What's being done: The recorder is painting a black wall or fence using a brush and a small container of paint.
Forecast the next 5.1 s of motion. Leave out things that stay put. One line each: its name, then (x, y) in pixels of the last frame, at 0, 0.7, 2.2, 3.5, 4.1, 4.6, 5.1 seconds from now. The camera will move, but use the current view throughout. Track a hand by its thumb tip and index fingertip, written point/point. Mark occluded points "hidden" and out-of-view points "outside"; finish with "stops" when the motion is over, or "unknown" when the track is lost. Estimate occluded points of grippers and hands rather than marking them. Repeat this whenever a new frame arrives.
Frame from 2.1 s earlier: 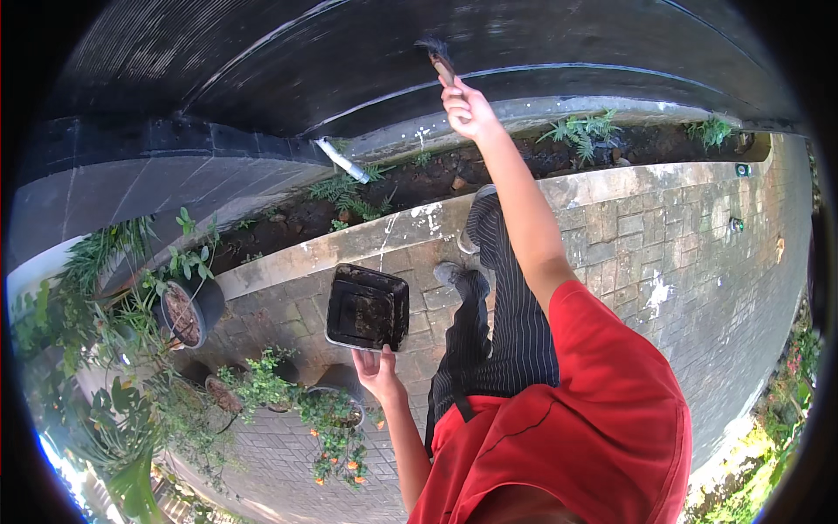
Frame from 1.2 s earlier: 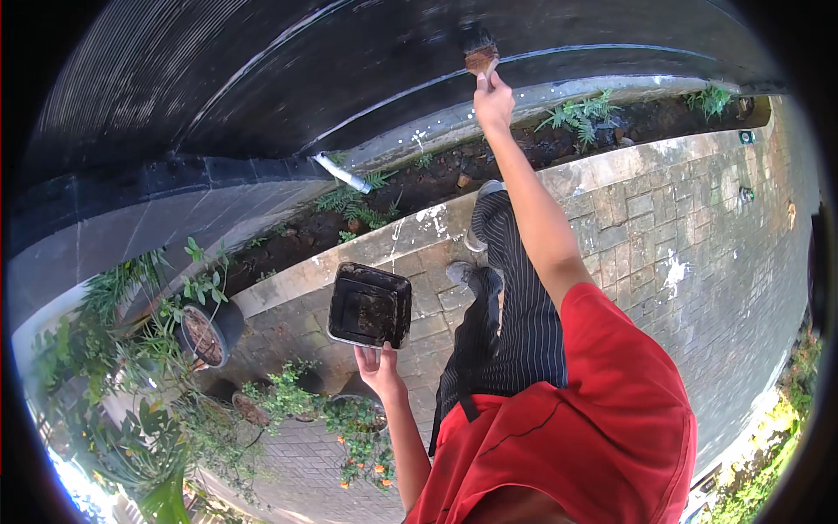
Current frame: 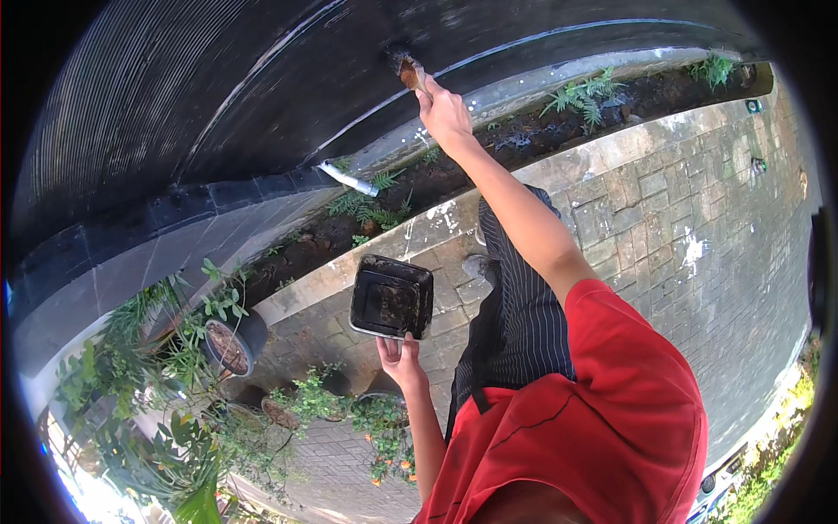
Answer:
wooden-handled paintbrush: (411, 73) (421, 66) (410, 73) (420, 81) (415, 79) (405, 62) (441, 72)
square black paint container: (392, 297) (393, 274) (399, 296) (400, 283) (400, 287) (394, 290) (403, 276)
left hand: (409, 339)/(381, 330) (406, 315)/(379, 305) (414, 335)/(386, 326) (413, 323)/(384, 314) (414, 327)/(385, 320) (411, 329)/(382, 323) (418, 316)/(388, 307)
right hand: (421, 94)/(426, 80) (423, 80)/(425, 75) (415, 94)/(429, 87) (425, 95)/(428, 111) (404, 94)/(417, 111) (424, 60)/(418, 83) (441, 94)/(450, 99)

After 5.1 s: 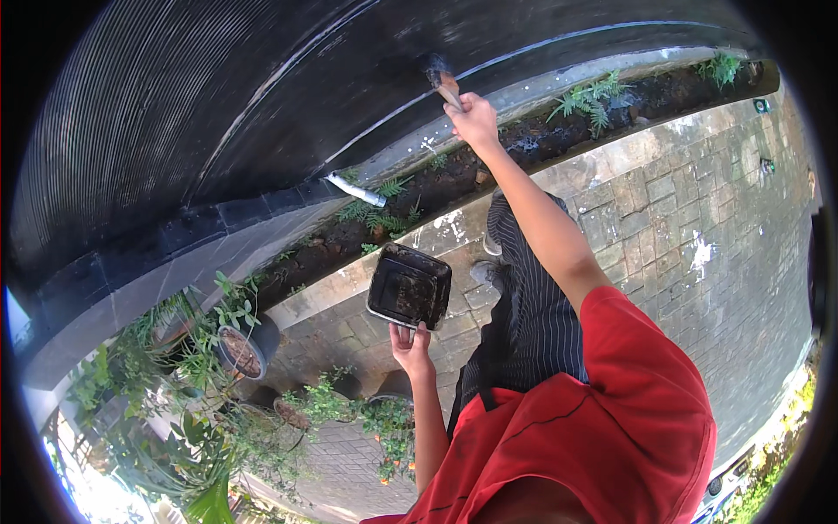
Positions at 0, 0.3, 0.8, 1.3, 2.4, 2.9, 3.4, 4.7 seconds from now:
wooden-handled paintbrush: (445, 85) (420, 92) (494, 113) (614, 269) (497, 55) (410, 66) (396, 97) (406, 88)
square black paint container: (410, 287) (412, 292) (399, 275) (393, 310) (368, 385) (367, 363) (364, 340) (360, 332)
left hand: (424, 326)/(396, 316) (426, 331)/(398, 321) (417, 308)/(396, 302) (416, 323)/(402, 319) (386, 402)/(380, 400) (385, 385)/(379, 382) (381, 365)/(373, 362) (374, 360)/(369, 356)
right hand: (445, 107)/(454, 112) (438, 112)/(444, 118) (509, 132)/(509, 147) (617, 270)/(616, 274) (507, 72)/(515, 68) (411, 89)/(421, 84) (414, 108)/(419, 98) (419, 89)/(398, 90)

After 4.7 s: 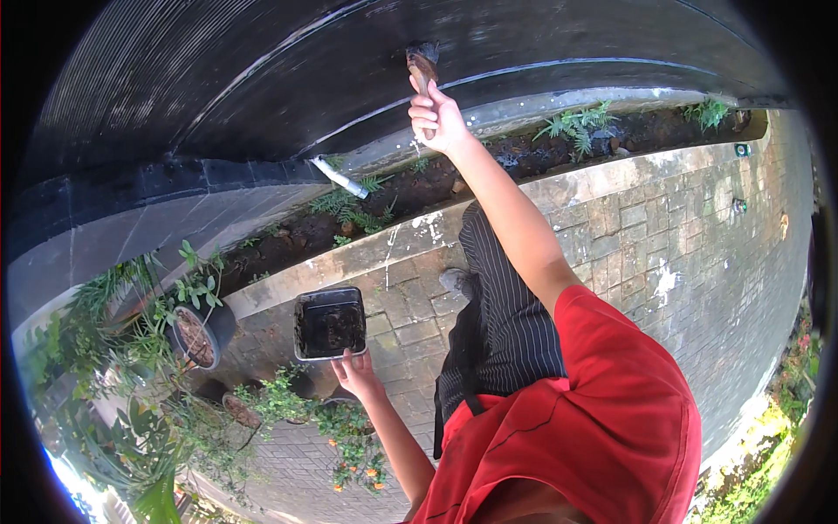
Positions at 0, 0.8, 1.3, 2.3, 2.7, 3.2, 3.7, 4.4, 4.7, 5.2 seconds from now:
wooden-handled paintbrush: (423, 76) (418, 75) (430, 68) (448, 88) (428, 80) (413, 79) (408, 78) (441, 85) (434, 75) (414, 78)
square black paint container: (330, 324) (336, 323) (322, 313) (344, 302) (340, 300) (335, 298) (336, 311) (348, 311) (347, 315) (337, 309)
left hand: (343, 355)/(337, 351) (350, 353)/(340, 352) (335, 348)/(328, 344) (354, 335)/(345, 329) unknown
right hand: (435, 80)/(415, 77) (423, 86)/(410, 100) (447, 76)/(420, 84) (451, 114)/(452, 116) (429, 102)/(431, 103) (415, 96)/(417, 112) (422, 90)/(402, 96) (440, 106)/(442, 109) (433, 102)/(435, 104) (417, 92)/(424, 102)

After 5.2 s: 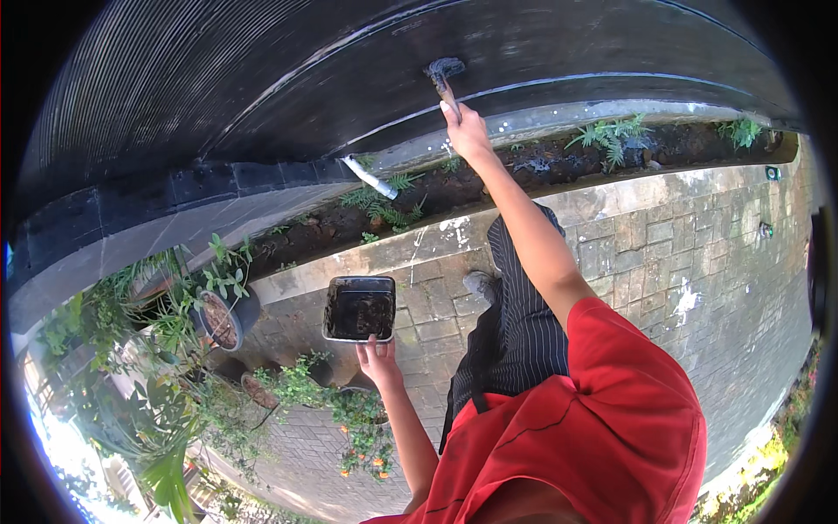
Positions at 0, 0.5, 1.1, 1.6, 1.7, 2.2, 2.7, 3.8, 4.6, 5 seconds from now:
wooden-handled paintbrush: (444, 89) (451, 92) (456, 98) (453, 94) (451, 108) (455, 99) (457, 97) (461, 90) (459, 91) (454, 93)
square black paint container: (359, 309) (379, 291) (384, 299) (374, 305) (376, 310) (376, 314) (379, 313) (377, 319) (375, 327) (376, 327)
left hand: (370, 340)/(361, 335) (385, 324)/(369, 317) (391, 332)/(376, 325) (384, 339)/(368, 332) (386, 341)/(372, 335) (385, 346)/(372, 340) (386, 345)/(374, 338) (385, 351)/(372, 344) (384, 357)/(373, 351) (386, 358)/(373, 351)
right hand: (446, 104)/(453, 113) (448, 116)/(448, 132) (463, 120)/(464, 112) (453, 115)/(457, 106) (456, 125)/(460, 113) (458, 118)/(460, 108) (458, 118)/(460, 111) (461, 111)/(463, 109) (458, 113)/(458, 113) (455, 111)/(450, 116)

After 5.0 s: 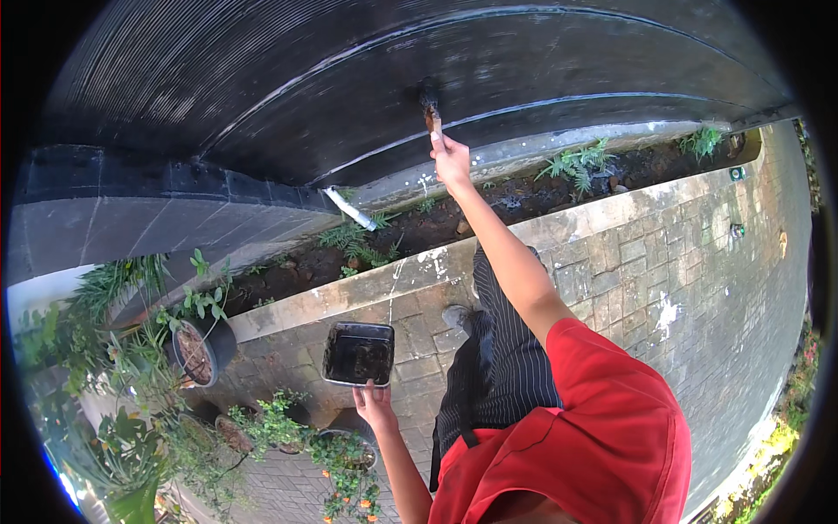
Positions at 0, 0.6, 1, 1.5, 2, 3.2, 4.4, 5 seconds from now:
wooden-handled paintbrush: (433, 118) (456, 127) (478, 93) (477, 92) (473, 84) (478, 88) (485, 77) (484, 78)
square black paint container: (359, 354) (360, 354) (368, 348) (370, 338) (367, 340) (361, 342) (350, 328) (352, 326)
left hand: (370, 384)/(356, 380) (373, 384)/(359, 378) (377, 377)/(368, 372) (381, 368)/(367, 364) (377, 371)/(364, 366) (372, 373)/(360, 368) (358, 360)/(349, 357) unknown
right hand: (435, 133)/(429, 140) (456, 139)/(451, 144) (485, 109)/(482, 114) (485, 106)/(482, 111) (476, 100)/(478, 100) (479, 106)/(496, 97) (488, 86)/(476, 88) (498, 82)/(490, 89)

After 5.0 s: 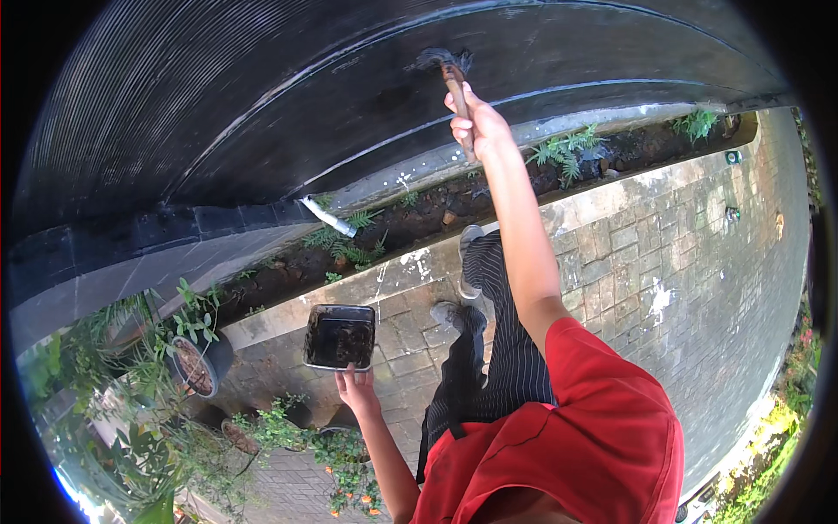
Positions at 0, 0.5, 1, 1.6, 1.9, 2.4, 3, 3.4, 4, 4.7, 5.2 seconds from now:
wooden-handled paintbrush: (453, 81) (468, 76) (462, 76) (448, 94) (480, 153) (529, 243) (558, 261) (626, 299) (667, 373) (679, 299) (626, 200)
square black paint container: (336, 341) (337, 339) (329, 339) (334, 343) (352, 329) (358, 332) (393, 322) (473, 324) (588, 341) (564, 275) (421, 359)
right hand: (468, 86)/(460, 93) (470, 87)/(477, 93) (465, 85)/(468, 91) (467, 105)/(448, 109) (475, 168)/(475, 173) (522, 269)/(521, 274) (555, 294)/(556, 291) (631, 324)/(622, 326) (666, 384)/(655, 382) (676, 320)/(673, 321) (633, 226)/(633, 214)

